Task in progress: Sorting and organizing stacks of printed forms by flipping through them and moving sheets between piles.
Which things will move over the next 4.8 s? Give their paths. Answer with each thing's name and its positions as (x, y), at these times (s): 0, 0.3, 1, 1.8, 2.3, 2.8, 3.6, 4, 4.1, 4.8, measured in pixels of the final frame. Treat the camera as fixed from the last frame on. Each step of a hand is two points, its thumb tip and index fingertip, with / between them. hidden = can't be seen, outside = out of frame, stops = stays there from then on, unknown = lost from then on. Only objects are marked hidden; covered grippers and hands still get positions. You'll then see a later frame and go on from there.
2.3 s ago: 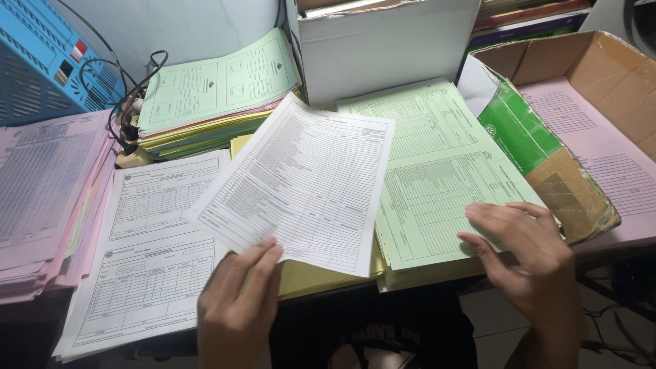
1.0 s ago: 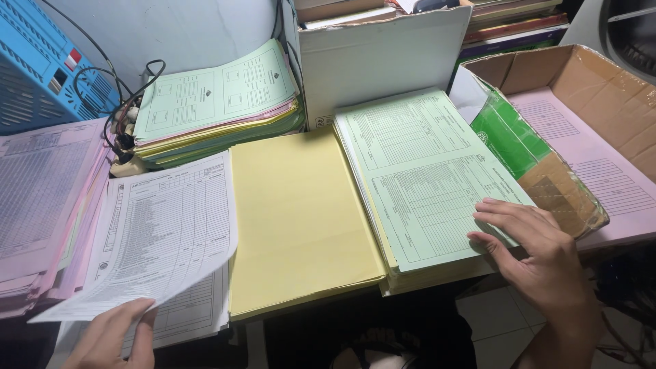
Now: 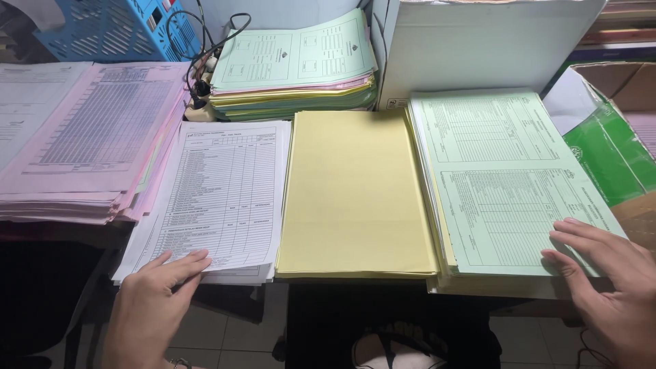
green printed form: (504, 169) (504, 169) (510, 176) (516, 181) (462, 216) (373, 143) (282, 66) (290, 78) (288, 75) (299, 56)
left hand: (201, 274)/(210, 256) (218, 294)/(209, 257) (195, 299)/(205, 259) (317, 242)/(320, 221) (390, 246)/(405, 226) (334, 193)/(342, 170) (278, 101)/(286, 79) (285, 100)/(293, 95) (284, 100)/(292, 98) (306, 88)/(311, 83)
right hand: (550, 250)/(552, 235) (547, 268)/(552, 240) (585, 269)/(571, 252) (623, 255)/(585, 261) (573, 292)/(538, 281) (542, 250)/(536, 237) (538, 247)/(529, 236) (537, 245)/(528, 235) (536, 244)/(527, 234) (533, 242)/(523, 233)

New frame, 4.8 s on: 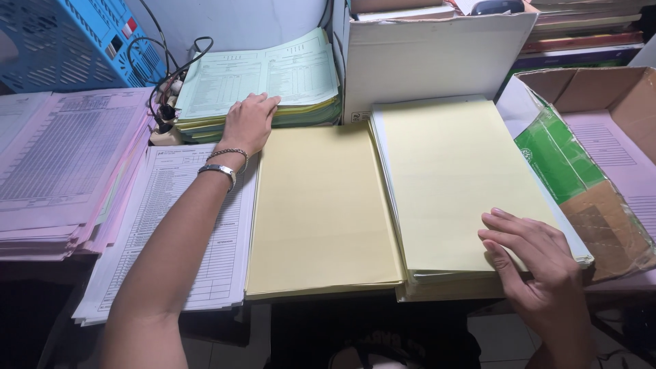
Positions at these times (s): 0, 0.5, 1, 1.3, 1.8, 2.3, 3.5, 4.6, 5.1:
blank yellow sheet: (459, 179) (459, 179) (459, 179) (459, 179) (459, 179) (459, 179) (464, 177) (308, 211) (317, 205)
left hand: (274, 107)/(279, 101) (279, 104)/(277, 92) (282, 108)/(280, 95) (281, 106)/(280, 97) (284, 112)/(282, 98) (369, 274)/(367, 240) (353, 267)/(350, 262) (342, 297)/(342, 284) (339, 283)/(341, 274)
right hand: (489, 245)/(479, 237) (488, 245)/(479, 237) (489, 246)/(480, 236) (490, 245)/(480, 236) (489, 245)/(481, 236) (500, 269)/(494, 243) (563, 258)/(522, 240) (362, 272)/(345, 259) (352, 276)/(344, 261)

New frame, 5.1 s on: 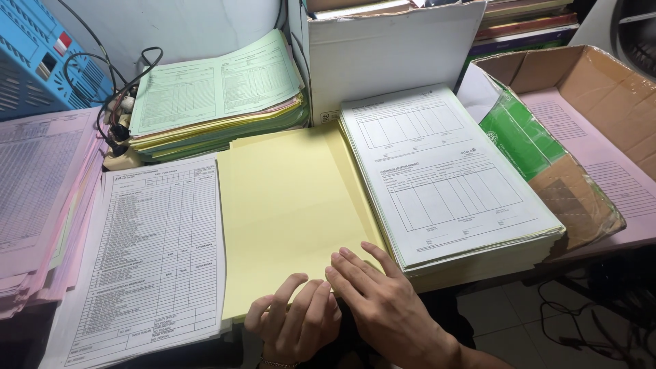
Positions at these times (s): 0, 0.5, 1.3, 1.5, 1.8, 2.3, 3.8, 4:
left hand: (326, 298)/(327, 288) (320, 277)/(320, 274) (312, 273)/(308, 269) (292, 293)/(267, 255) (280, 315)/(262, 272) (277, 310)/(260, 274) (349, 281)/(346, 279) (352, 279)/(347, 277)
right hand: (338, 287)/(328, 272) (338, 290)/(327, 272) (330, 293)/(325, 275) (327, 293)/(325, 276) (330, 291)/(327, 279) (333, 288)/(329, 282) (506, 212)/(512, 232) (499, 211)/(512, 242)

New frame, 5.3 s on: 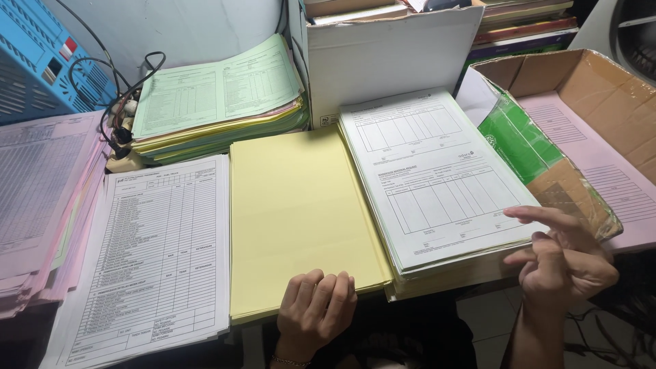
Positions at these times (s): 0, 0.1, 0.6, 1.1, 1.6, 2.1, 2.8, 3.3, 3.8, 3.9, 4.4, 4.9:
right hand: (536, 250)/(518, 268) (542, 260)/(538, 282) (570, 251)/(554, 256) (558, 273)/(546, 266) (573, 238)/(549, 223) (598, 262)/(586, 252) (540, 223)/(518, 221) (528, 257)/(499, 226) (555, 228)/(525, 224) (551, 227)/(528, 225) (555, 228)/(549, 233) (537, 251)/(514, 237)

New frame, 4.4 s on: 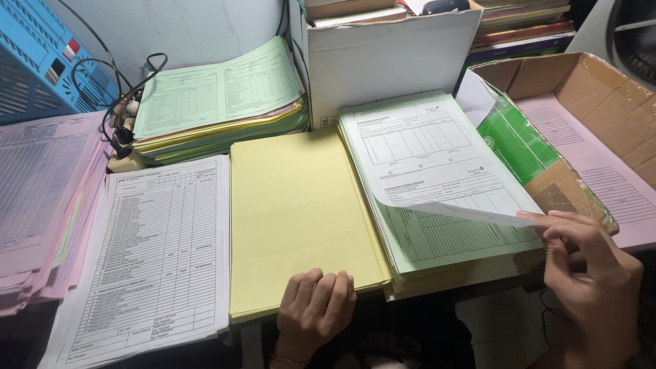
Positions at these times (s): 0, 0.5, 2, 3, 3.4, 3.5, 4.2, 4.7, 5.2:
white form with two tables: (433, 169) (435, 175) (432, 182) (423, 174) (385, 178) (365, 184) (164, 237) (175, 240) (189, 241)
green printed form: (446, 234) (431, 259) (439, 193) (479, 181) (461, 178) (448, 176) (430, 172) stops
left hand: (349, 276)/(344, 278) (350, 277)/(345, 278) (365, 279)/(360, 283) (374, 245)/(393, 231) (330, 252)/(342, 231) (295, 254)/(311, 233) (125, 338)/(148, 291) (198, 349)/(155, 301) (194, 332)/(166, 295)
right hand: (552, 228)/(545, 233) (534, 251)/(511, 237) (520, 240)/(506, 248) (517, 240)/(500, 243) (508, 244)/(487, 237) (509, 246)/(485, 236) (506, 246)/(486, 232) (507, 243)/(483, 232) (511, 239)/(488, 228)

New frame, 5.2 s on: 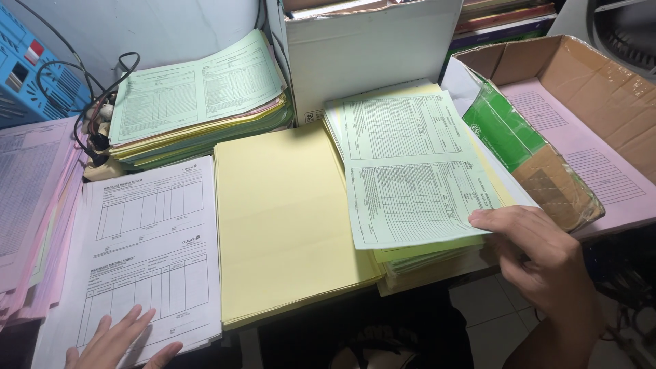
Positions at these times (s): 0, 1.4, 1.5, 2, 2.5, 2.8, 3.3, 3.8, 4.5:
green printed form: (412, 164) (350, 197) (347, 206) (256, 197) (120, 121) (153, 86) (201, 89) (202, 84) (214, 87)
left hand: (182, 344)/(151, 307) (348, 284)/(350, 267) (351, 286)/(363, 256) (263, 252)/(265, 231) (139, 131)/(128, 119) (159, 98)/(158, 85) (211, 108)/(211, 104) (226, 113)/(223, 111) (308, 204)/(299, 175)
right hand: (498, 233)/(475, 223) (424, 257)/(410, 253) (416, 282)/(396, 269) (454, 236)/(453, 226) (455, 224)/(451, 219) (457, 221)/(452, 219) (457, 217)/(452, 217) (458, 217)/(452, 215) (491, 252)/(462, 231)

